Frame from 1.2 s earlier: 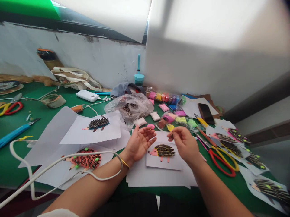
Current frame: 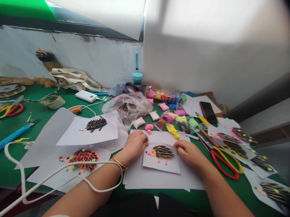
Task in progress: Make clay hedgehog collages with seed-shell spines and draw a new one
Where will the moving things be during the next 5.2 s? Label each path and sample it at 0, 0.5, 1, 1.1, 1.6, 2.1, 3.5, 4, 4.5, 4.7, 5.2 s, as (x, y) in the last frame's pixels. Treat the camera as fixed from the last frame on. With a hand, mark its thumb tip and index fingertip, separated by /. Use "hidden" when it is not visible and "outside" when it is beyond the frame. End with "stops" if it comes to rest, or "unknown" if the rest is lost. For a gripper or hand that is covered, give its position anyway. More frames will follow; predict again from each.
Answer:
light green clay lump: (193, 123) (193, 123) (193, 123) (193, 123) (193, 123) (193, 123) (197, 113) (162, 134) (161, 136) (161, 138) (162, 139)
small yellow clay piece: (177, 136) (177, 136) (177, 136) (177, 136) (177, 136) (179, 137) (166, 139) stops
left hand: (147, 144)/(148, 143) (147, 144)/(147, 143) (146, 142)/(148, 141) (147, 141)/(148, 139) (144, 129)/(143, 136) (150, 139)/(152, 139) (149, 140)/(151, 141) (158, 137)/(157, 133) (157, 139)/(155, 137) (156, 139)/(154, 138) (156, 140)/(159, 135)
right hand: (179, 148)/(173, 149) (176, 147)/(175, 150) (185, 140)/(183, 138) (186, 140)/(185, 140) (178, 138)/(179, 136) (179, 137)/(179, 137) (196, 114)/(198, 110) (166, 137)/(163, 132) (164, 139)/(159, 131) (163, 139)/(159, 134) (163, 141)/(161, 140)

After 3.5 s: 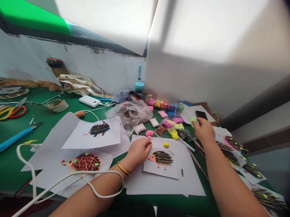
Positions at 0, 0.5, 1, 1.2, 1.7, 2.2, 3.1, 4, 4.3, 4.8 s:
light green clay lump: (193, 121) (163, 140) (162, 141) (162, 143) (163, 145) (162, 146) (164, 142) (163, 154) (186, 139) (177, 144)
left hand: (150, 145)/(152, 146) (160, 142)/(159, 138) (158, 144)/(156, 142) (157, 144)/(156, 143) (157, 146)/(160, 141) (158, 148)/(158, 145) (156, 141)/(157, 138) (159, 148)/(160, 150) (145, 129)/(146, 129) (147, 133)/(148, 134)
right hand: (193, 122)/(194, 119) (167, 143)/(163, 138) (164, 144)/(160, 137) (163, 145)/(160, 140) (163, 146)/(162, 145) (164, 148)/(161, 148) (169, 145)/(165, 141) (164, 156)/(167, 159) (181, 142)/(182, 141) (182, 143)/(180, 138)

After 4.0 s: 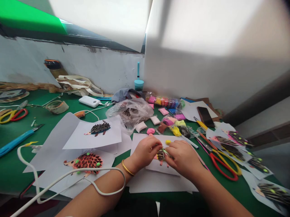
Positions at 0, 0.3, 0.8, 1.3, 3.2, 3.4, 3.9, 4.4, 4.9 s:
light green clay lump: (164, 151) (188, 135) (179, 141) stops
small green clay piece: hidden (146, 128) (148, 131) (149, 133) hidden hidden (166, 150) (164, 147) (163, 146)
left hand: (161, 145)/(161, 148) (146, 127)/(147, 127) (148, 131)/(149, 132) (151, 132)/(152, 130) (152, 132)/(168, 131) (161, 138)/(174, 139) (167, 147)/(171, 142) (165, 144)/(167, 152) (165, 147)/(164, 152)
right hand: (166, 153)/(169, 156) (183, 138)/(184, 137) (184, 140)/(182, 135) (187, 158)/(185, 159) (149, 189)/(139, 143) (159, 153)/(156, 126) (164, 151)/(162, 149) (165, 148)/(162, 147) (163, 149)/(160, 149)

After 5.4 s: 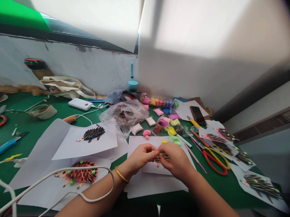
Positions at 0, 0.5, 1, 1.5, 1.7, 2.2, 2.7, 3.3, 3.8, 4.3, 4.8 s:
small green clay ball: hidden (164, 153) hidden hidden hidden hidden (145, 154) (155, 153) (162, 153) (163, 154) (159, 154)
small green clay piece: (158, 148) (156, 147) (151, 138) (157, 139) (150, 133) (150, 136) (150, 138) (144, 137) (138, 140) (140, 142) (140, 142)
left hand: (161, 152)/(158, 156) (157, 145)/(159, 146) (143, 130)/(152, 136) (142, 127)/(156, 133) (138, 127)/(151, 130) (142, 131)/(154, 135) (139, 131)/(151, 134) (135, 130)/(145, 133) (131, 132)/(141, 138) (136, 132)/(143, 140) (137, 133)/(143, 140)
right hand: (161, 154)/(160, 157) (164, 154)/(164, 156) (149, 205)/(145, 154) (150, 203)/(146, 152) (152, 199)/(144, 153) (153, 194)/(147, 150) (155, 165)/(154, 146) (166, 150)/(160, 147) (163, 155)/(160, 150) (163, 155)/(163, 155) (161, 154)/(159, 154)

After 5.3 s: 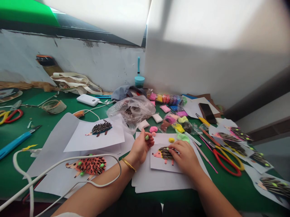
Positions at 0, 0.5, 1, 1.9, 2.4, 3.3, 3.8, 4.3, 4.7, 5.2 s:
small green clay piece: (147, 137) (147, 138) (147, 138) (147, 138) (147, 138) hidden hidden hidden (168, 153) (170, 153)
left hand: (143, 128)/(150, 136) (143, 128)/(150, 136) (144, 128)/(150, 136) (143, 128)/(150, 136) (144, 128)/(150, 136) (166, 143)/(166, 137) (163, 137)/(173, 133) (166, 138)/(178, 141) (172, 155)/(169, 137) (173, 152)/(171, 158)
right hand: (170, 148)/(168, 149) (170, 149)/(168, 149) (169, 149)/(167, 149) (170, 150)/(169, 151) (168, 150)/(167, 152) (171, 151)/(168, 137) (149, 181)/(144, 139) (160, 152)/(162, 126) (170, 155)/(164, 150) (170, 156)/(166, 149)

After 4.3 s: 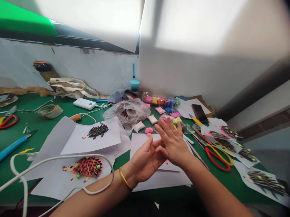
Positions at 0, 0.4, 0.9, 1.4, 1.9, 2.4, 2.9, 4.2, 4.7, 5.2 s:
small green clay piece: hidden (161, 151) (162, 151) (159, 150) (161, 150) (161, 152) (160, 150) (157, 137) (152, 135) (156, 140)
small green clay ball: hidden hidden hidden hidden hidden hidden (171, 149) hidden (147, 153) (164, 148)
left hand: (158, 137)/(169, 140) (164, 152)/(162, 136) (165, 150)/(163, 155) (160, 147)/(158, 149) (164, 153)/(163, 160) (164, 154)/(162, 156) (160, 149)/(159, 152) (141, 129)/(158, 131) (139, 129)/(154, 130) (143, 133)/(158, 135)
right hand: (153, 150)/(154, 126) (163, 153)/(157, 149) (163, 154)/(160, 148) (166, 155)/(161, 150) (164, 156)/(161, 154) (164, 156)/(161, 155) (172, 151)/(170, 150) (150, 189)/(146, 149) (154, 181)/(147, 157) (154, 161)/(147, 156)

